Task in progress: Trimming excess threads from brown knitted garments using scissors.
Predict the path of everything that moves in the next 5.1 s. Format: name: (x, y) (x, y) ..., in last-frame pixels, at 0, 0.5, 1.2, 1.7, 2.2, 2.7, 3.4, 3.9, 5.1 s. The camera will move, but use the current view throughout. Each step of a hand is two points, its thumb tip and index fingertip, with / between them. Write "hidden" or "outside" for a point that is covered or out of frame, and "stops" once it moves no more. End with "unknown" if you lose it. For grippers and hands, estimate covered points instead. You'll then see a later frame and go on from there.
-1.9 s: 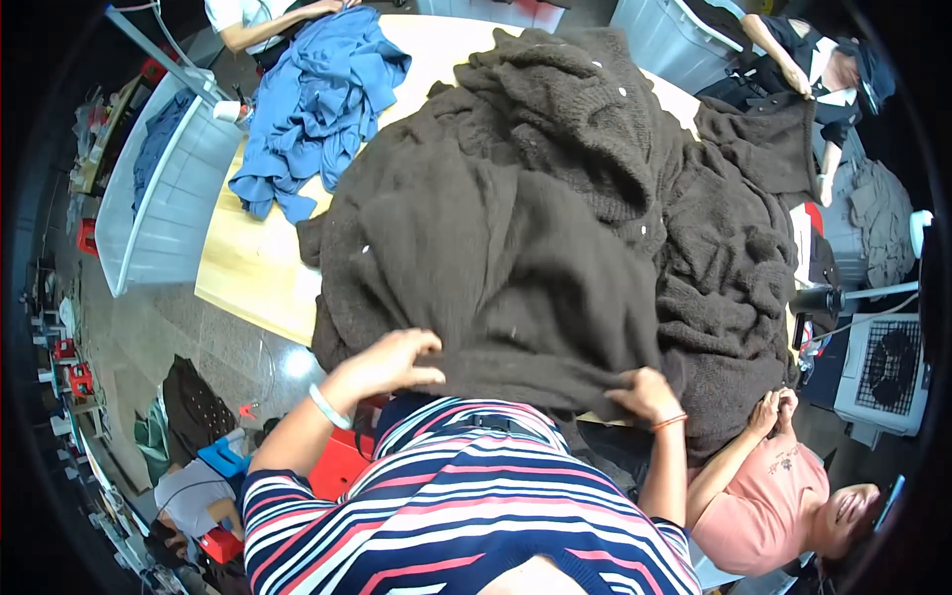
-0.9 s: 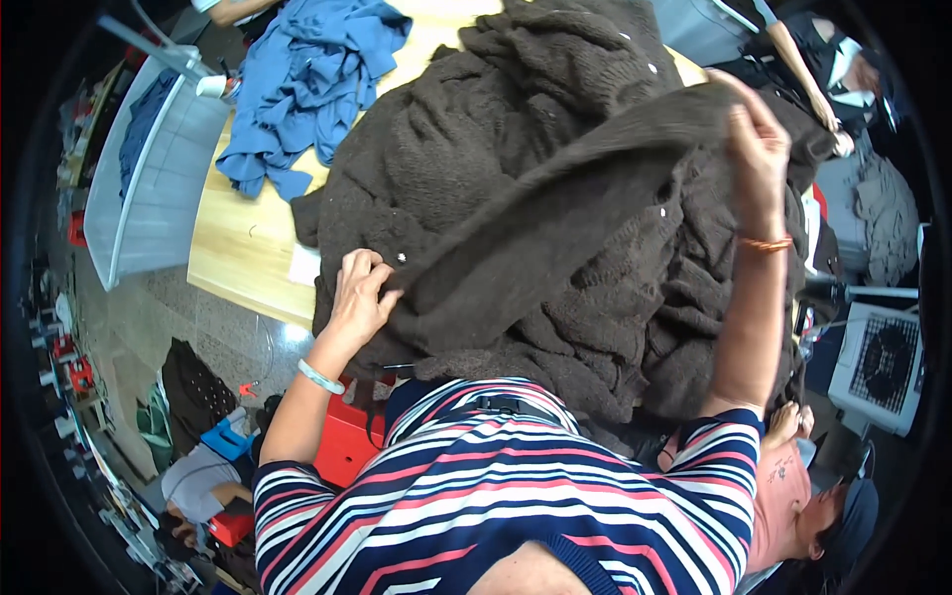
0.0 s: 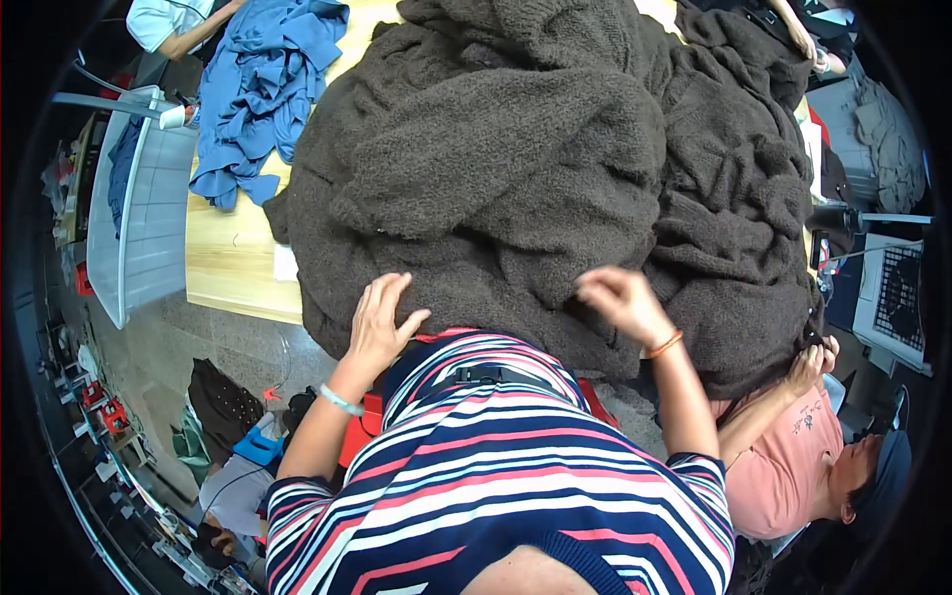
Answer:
left hand: (419, 311)/(406, 277) (402, 286)/(400, 273) (418, 294)/(419, 284) (424, 300)/(425, 292) (389, 230)/(381, 227) (404, 261)/(402, 260) (426, 270)/(422, 283) (430, 291)/(421, 282) (433, 281)/(439, 285)
right hand: (592, 285)/(588, 271) (624, 293)/(616, 272) (438, 297)/(438, 288) (438, 305)/(442, 299) (443, 322)/(444, 306) (432, 318)/(428, 297) (448, 294)/(436, 268) (447, 289)/(443, 268) (453, 300)/(445, 276)

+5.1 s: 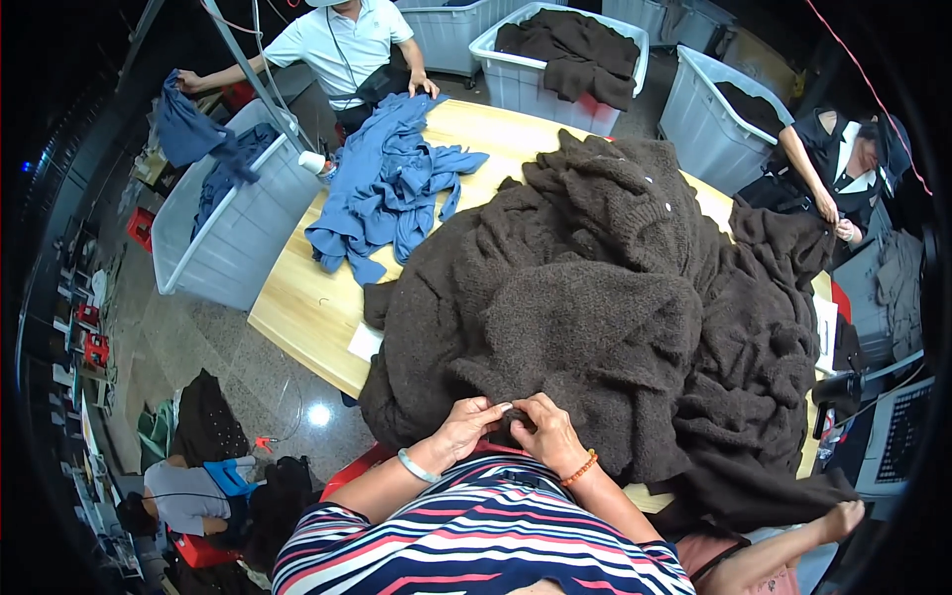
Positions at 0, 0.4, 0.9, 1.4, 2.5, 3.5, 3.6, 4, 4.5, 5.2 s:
brown knitted cardigan: (573, 354) (576, 355) (592, 349) (597, 350) (764, 385) (752, 388) stops
red air blow gun: (494, 448) (494, 448) (494, 448) hidden (497, 446) (622, 422) (617, 416) (631, 460) (633, 390) (634, 386)
brown knitted cardigan with white buttons: (625, 208) (625, 208) (625, 208) (625, 208) (625, 208) (625, 208) (625, 208) (629, 274) (629, 271) (622, 259)
left hand: (502, 405)/(505, 409) (502, 420)/(499, 395) (487, 412)/(491, 409) (477, 399)/(482, 394) (483, 454)/(489, 439) (610, 413)/(626, 396) (604, 397)/(607, 363) (607, 354)/(602, 336) (606, 384)/(606, 355) (532, 445)/(536, 416)
right hand: (516, 423)/(516, 403) (520, 417)/(523, 400) (509, 424)/(505, 410) (497, 417)/(497, 401) (869, 409)/(884, 395) (639, 471)/(643, 452) (638, 473)/(644, 455) (643, 508)/(653, 492) (629, 396)/(637, 383) (631, 400)/(640, 380)

